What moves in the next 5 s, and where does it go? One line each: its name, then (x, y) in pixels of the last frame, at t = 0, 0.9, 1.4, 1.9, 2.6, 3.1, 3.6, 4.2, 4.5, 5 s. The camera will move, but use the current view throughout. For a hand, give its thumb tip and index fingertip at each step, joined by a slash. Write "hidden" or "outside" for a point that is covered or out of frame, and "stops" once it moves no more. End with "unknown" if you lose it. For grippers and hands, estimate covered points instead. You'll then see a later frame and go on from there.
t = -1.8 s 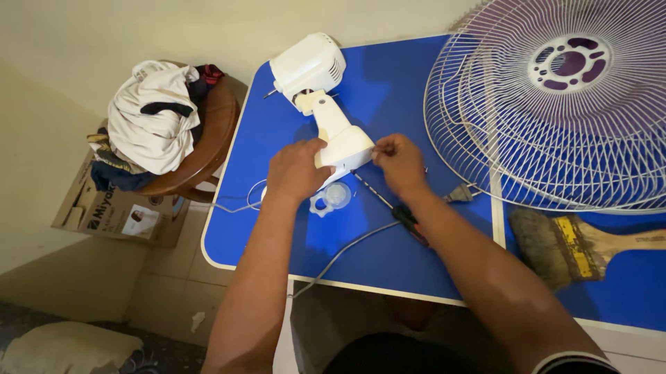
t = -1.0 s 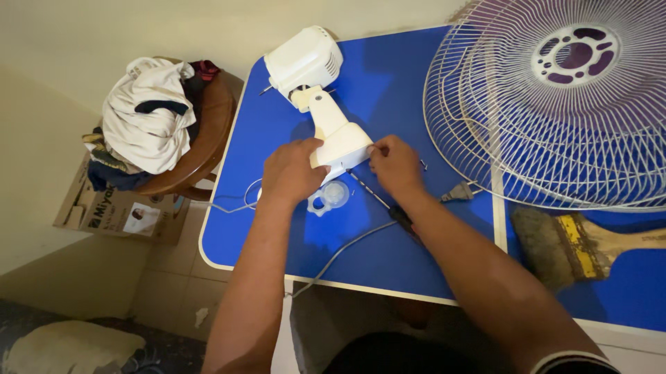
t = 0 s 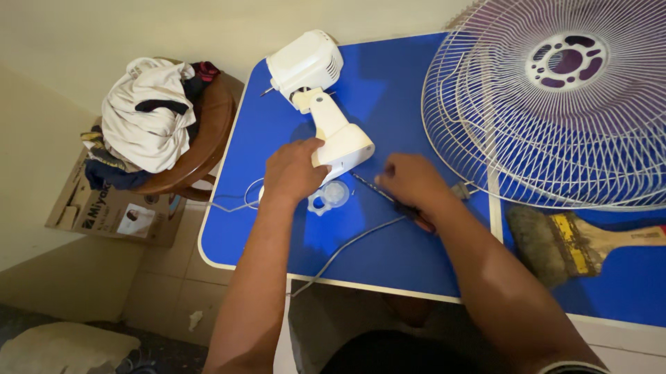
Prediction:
red and black screwdriver: (399, 206) (406, 204) (405, 203) (404, 203) (404, 199) (402, 199) (402, 200) (403, 197) (403, 198) (409, 192)
right hand: (378, 180)/(389, 171) (398, 205)/(402, 198) (399, 205)/(404, 197) (399, 204)/(404, 197) (390, 195)/(398, 185) (391, 188)/(393, 192) (388, 187)/(393, 187) (390, 197)/(392, 183) (390, 195)/(391, 187) (401, 203)/(400, 181)

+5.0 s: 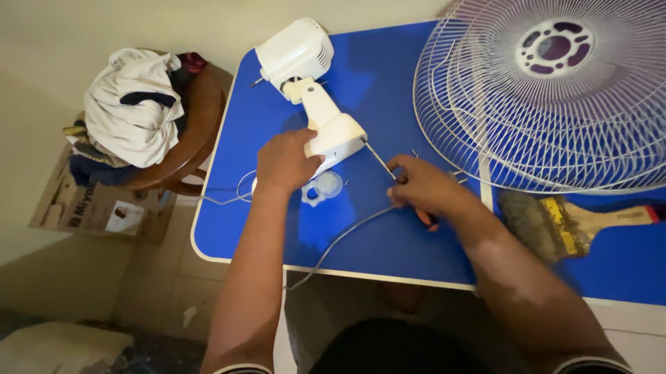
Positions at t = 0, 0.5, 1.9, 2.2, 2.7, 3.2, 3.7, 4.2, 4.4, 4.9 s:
right hand: (392, 196)/(390, 174) (389, 199)/(387, 174) (389, 193)/(389, 186) stops

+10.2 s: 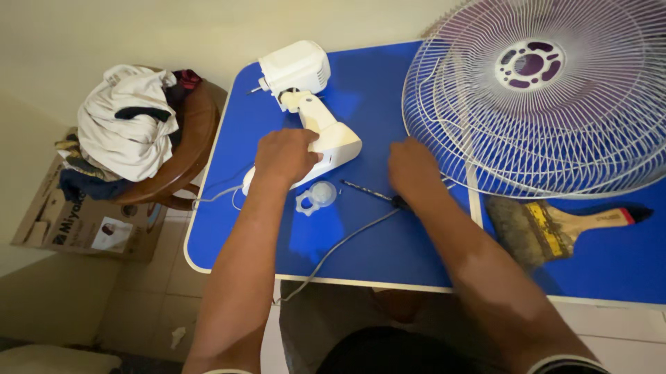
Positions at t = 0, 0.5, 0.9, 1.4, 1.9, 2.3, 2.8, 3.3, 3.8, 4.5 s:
white fan motor and stand: (318, 129) (320, 126) (323, 123) (327, 125) (329, 126) (329, 125) (330, 129) stops
red and black screwdriver: (395, 202) (395, 202) (395, 202) (395, 202) (395, 202) (395, 202) (395, 202) (395, 202) (399, 196) (405, 188)
left hand: (319, 158)/(315, 139) (322, 153)/(317, 135) (322, 148)/(317, 129) (325, 151)/(323, 133) (328, 149)/(325, 131) (329, 150)/(325, 131) (330, 155)/(327, 137) (330, 160)/(326, 141) stops
right hand: (394, 159)/(398, 156) (401, 156)/(397, 153) (388, 160)/(387, 149) (375, 157)/(378, 149) (370, 159)/(373, 150) (367, 160)/(371, 151) (366, 161)/(371, 155) (365, 165)/(371, 164) (365, 166)/(370, 167) (365, 174)/(373, 164)

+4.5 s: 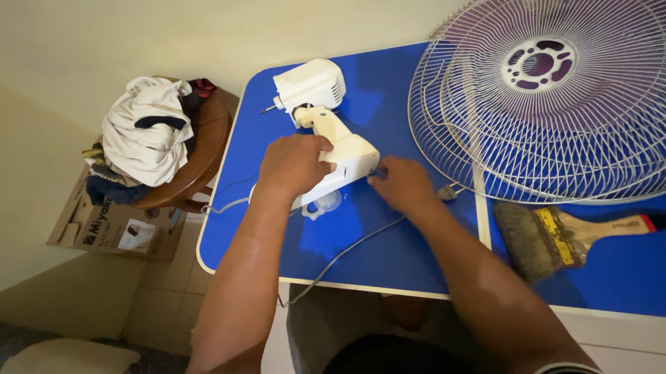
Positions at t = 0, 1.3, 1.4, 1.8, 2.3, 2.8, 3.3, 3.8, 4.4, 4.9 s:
red and black screwdriver: (409, 194) (416, 208) (419, 205) (423, 204) (424, 202) (420, 202) (416, 205) stops
right hand: (369, 180)/(378, 169) (416, 212)/(414, 207) (417, 211)/(416, 206) (421, 211)/(420, 205) (424, 207)/(421, 200) (422, 206)/(419, 203) (411, 213)/(414, 205) (406, 213)/(412, 199) (402, 207)/(404, 193) (403, 215)/(407, 198)

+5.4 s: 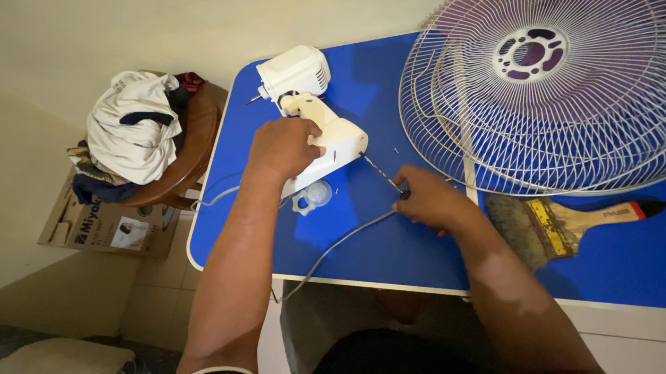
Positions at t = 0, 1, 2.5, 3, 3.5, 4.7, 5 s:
right hand: (395, 206)/(396, 185) (394, 205)/(395, 183) (393, 198)/(394, 184) (392, 197)/(394, 184) (389, 199)/(393, 185) (396, 202)/(399, 193) (389, 194)/(391, 193)

